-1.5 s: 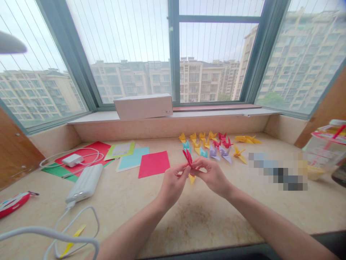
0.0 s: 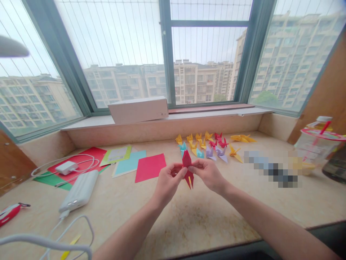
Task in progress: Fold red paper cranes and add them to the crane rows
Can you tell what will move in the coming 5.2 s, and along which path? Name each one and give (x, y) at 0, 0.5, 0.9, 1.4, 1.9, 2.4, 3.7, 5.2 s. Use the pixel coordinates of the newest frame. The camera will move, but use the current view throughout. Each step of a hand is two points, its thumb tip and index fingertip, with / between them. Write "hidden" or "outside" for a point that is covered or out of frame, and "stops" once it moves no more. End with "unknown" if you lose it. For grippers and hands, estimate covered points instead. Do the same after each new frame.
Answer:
left hand: (189, 169)/(187, 167) (189, 169)/(189, 170) (186, 167)/(186, 166) (188, 170)/(181, 163) (188, 171)/(188, 170) (190, 171)/(188, 171) (188, 169)/(186, 170) (187, 169)/(183, 167)
right hand: (188, 168)/(187, 168) (188, 167)/(187, 168) (188, 167)/(188, 159) (189, 169)/(188, 164) (193, 170)/(191, 169) (191, 169)/(190, 166) (188, 170)/(189, 171) (190, 170)/(194, 162)

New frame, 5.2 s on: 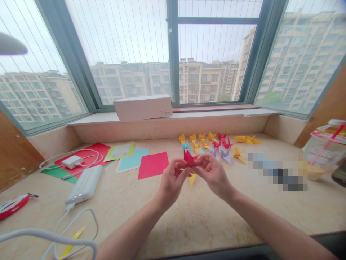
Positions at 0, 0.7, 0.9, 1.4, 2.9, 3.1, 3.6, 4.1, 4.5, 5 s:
left hand: (191, 168)/(187, 166) (192, 168)/(193, 167) (191, 169)/(193, 170) (190, 169)/(193, 171) (190, 167)/(185, 154) (189, 166)/(185, 158) (187, 165)/(182, 162) (192, 169)/(190, 166) (190, 167)/(191, 168) (189, 166)/(188, 165)
right hand: (193, 169)/(197, 161) (193, 166)/(193, 167) (192, 167)/(189, 163) (191, 168)/(190, 167) (192, 166)/(193, 160) (194, 165)/(194, 160) (192, 167)/(191, 162) (194, 167)/(190, 166) (194, 166)/(191, 163) (194, 166)/(193, 163)

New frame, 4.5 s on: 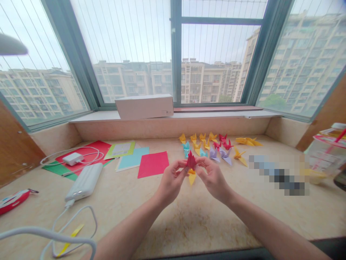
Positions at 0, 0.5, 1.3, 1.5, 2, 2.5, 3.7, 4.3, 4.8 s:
left hand: (191, 167)/(191, 168) (189, 166)/(188, 165) (189, 166)/(186, 154) (190, 168)/(189, 157) (189, 169)/(189, 155) (189, 168)/(190, 164) (189, 167)/(190, 165) (189, 168)/(188, 167) (191, 167)/(185, 166)
right hand: (194, 166)/(191, 164) (194, 166)/(193, 164) (195, 165)/(196, 155) (194, 166)/(197, 155) (194, 166)/(194, 158) (195, 171)/(189, 167) (195, 166)/(193, 164) (194, 170)/(192, 171) (194, 171)/(195, 167)

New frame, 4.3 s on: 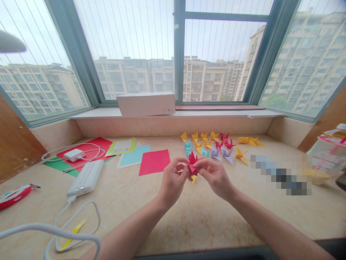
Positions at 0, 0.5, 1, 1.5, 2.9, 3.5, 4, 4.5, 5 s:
left hand: (192, 166)/(190, 165) (194, 165)/(188, 164) (193, 165)/(193, 164) (195, 167)/(193, 162) (196, 172)/(195, 172) (193, 166)/(188, 158) (194, 166)/(192, 160) (193, 164)/(193, 164) (192, 162)/(192, 162)
right hand: (197, 169)/(195, 169) (196, 169)/(198, 165) (197, 167)/(196, 154) (197, 168)/(195, 161) (202, 165)/(199, 166) (198, 167)/(199, 161) (197, 166)/(195, 157) (197, 165)/(195, 160) (197, 163)/(192, 160)

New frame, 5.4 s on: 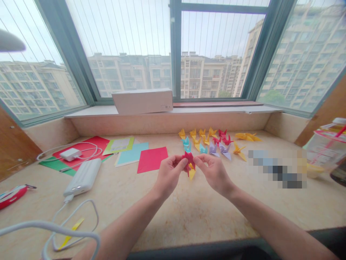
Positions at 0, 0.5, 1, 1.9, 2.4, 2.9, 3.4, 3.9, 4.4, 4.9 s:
left hand: (190, 159)/(190, 161) (187, 159)/(185, 147) (190, 163)/(189, 166) (196, 166)/(195, 173) (195, 165)/(193, 170) (194, 163)/(192, 167) (191, 160)/(192, 166) (191, 160)/(191, 164) stops
right hand: (194, 158)/(192, 163) (195, 157)/(193, 163) (194, 160)/(192, 167) (197, 165)/(195, 160) (197, 165)/(196, 165) (196, 166)/(193, 165) (197, 161)/(195, 164) (194, 165)/(192, 164) stops

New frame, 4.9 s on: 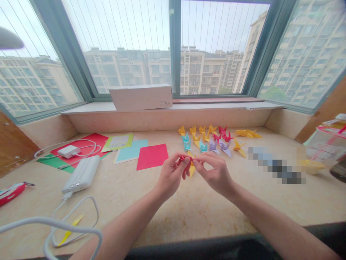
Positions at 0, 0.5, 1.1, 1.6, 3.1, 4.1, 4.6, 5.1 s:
left hand: (191, 158)/(190, 161) (191, 159)/(191, 162) (191, 158)/(187, 162) (192, 158)/(190, 163) (194, 164)/(196, 163) (188, 159)/(190, 158) (193, 164)/(194, 158) (190, 162)/(192, 162)
right hand: (194, 162)/(193, 166) (194, 162)/(195, 167) (191, 162)/(190, 164) (194, 160)/(192, 165) (195, 159)/(194, 159) (197, 163)/(196, 164) (199, 163)/(196, 163) (196, 162)/(196, 162)

